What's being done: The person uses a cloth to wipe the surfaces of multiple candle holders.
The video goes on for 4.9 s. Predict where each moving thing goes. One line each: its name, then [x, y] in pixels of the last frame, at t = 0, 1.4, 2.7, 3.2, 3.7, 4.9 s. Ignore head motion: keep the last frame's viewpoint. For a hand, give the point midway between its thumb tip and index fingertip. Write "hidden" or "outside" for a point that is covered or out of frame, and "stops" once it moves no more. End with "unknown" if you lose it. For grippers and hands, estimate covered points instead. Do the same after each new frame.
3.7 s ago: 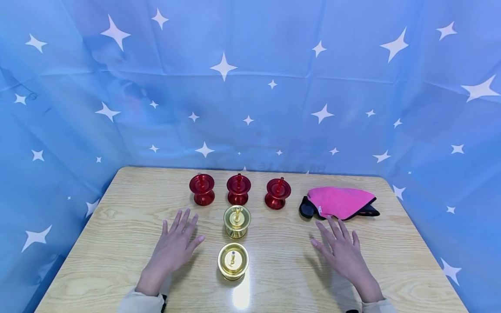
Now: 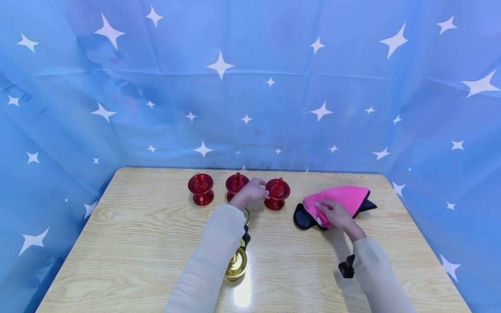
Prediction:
red metal candle holder: [276, 193] [284, 185] [288, 197] [284, 199] [282, 203] [281, 206]
pink and black cloth: [335, 204] [334, 207] [317, 199] [307, 211] [300, 214] [300, 212]
left hand: [273, 189] [286, 179] [291, 191] [287, 193] [288, 200] [286, 198]
right hand: [322, 204] [331, 216] [329, 193] [308, 203] [301, 206] [299, 202]

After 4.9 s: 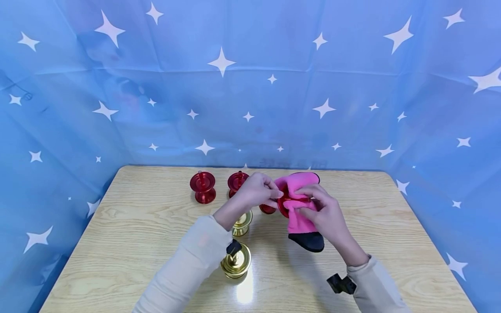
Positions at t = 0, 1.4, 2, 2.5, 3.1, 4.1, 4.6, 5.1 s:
red metal candle holder: [283, 204] [282, 202] [280, 203] [280, 206] [282, 202] [281, 186] [283, 194] [280, 191]
pink and black cloth: [302, 210] [308, 208] [303, 210] [305, 212] [311, 208] [302, 200] [301, 202] [296, 204]
left hand: [288, 196] [285, 191] [284, 193] [286, 195] [284, 192] [282, 183] [284, 190] [280, 187]
right hand: [301, 201] [306, 198] [299, 203] [302, 205] [315, 199] [304, 197] [307, 198] [303, 197]

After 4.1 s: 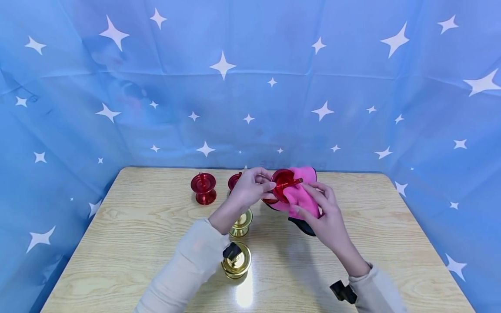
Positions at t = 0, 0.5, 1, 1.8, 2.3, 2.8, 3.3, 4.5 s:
red metal candle holder: [281, 186] [282, 194] [279, 191] [279, 194] [279, 193] [280, 207] [278, 192] [277, 193]
pink and black cloth: [301, 200] [301, 202] [295, 204] [297, 206] [294, 208] [296, 196] [294, 208] [293, 209]
left hand: [282, 184] [284, 191] [280, 187] [284, 186] [282, 187] [282, 194] [281, 185] [282, 184]

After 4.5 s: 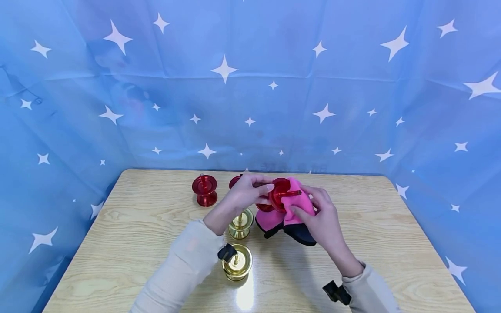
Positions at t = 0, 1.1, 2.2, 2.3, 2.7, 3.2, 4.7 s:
red metal candle holder: [278, 195] [279, 205] [276, 197] [276, 193] [278, 189] [280, 191] [284, 190]
left hand: [283, 186] [282, 196] [277, 188] [274, 184] [275, 177] [283, 186] [286, 189]
right hand: [302, 198] [304, 198] [308, 198] [314, 196] [310, 201] [308, 195] [307, 195]

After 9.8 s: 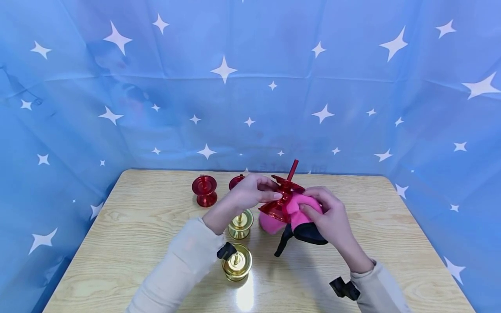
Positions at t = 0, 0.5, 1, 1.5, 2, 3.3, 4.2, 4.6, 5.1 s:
pink and black cloth: [299, 217] [301, 216] [299, 217] [300, 217] [300, 217] [302, 218] [303, 218] [319, 211] [326, 210]
left hand: [287, 193] [288, 194] [291, 194] [287, 196] [287, 191] [284, 188] [281, 183] [279, 185] [278, 188]
right hand: [307, 202] [311, 203] [309, 202] [306, 205] [310, 203] [311, 202] [317, 209] [343, 200] [350, 200]

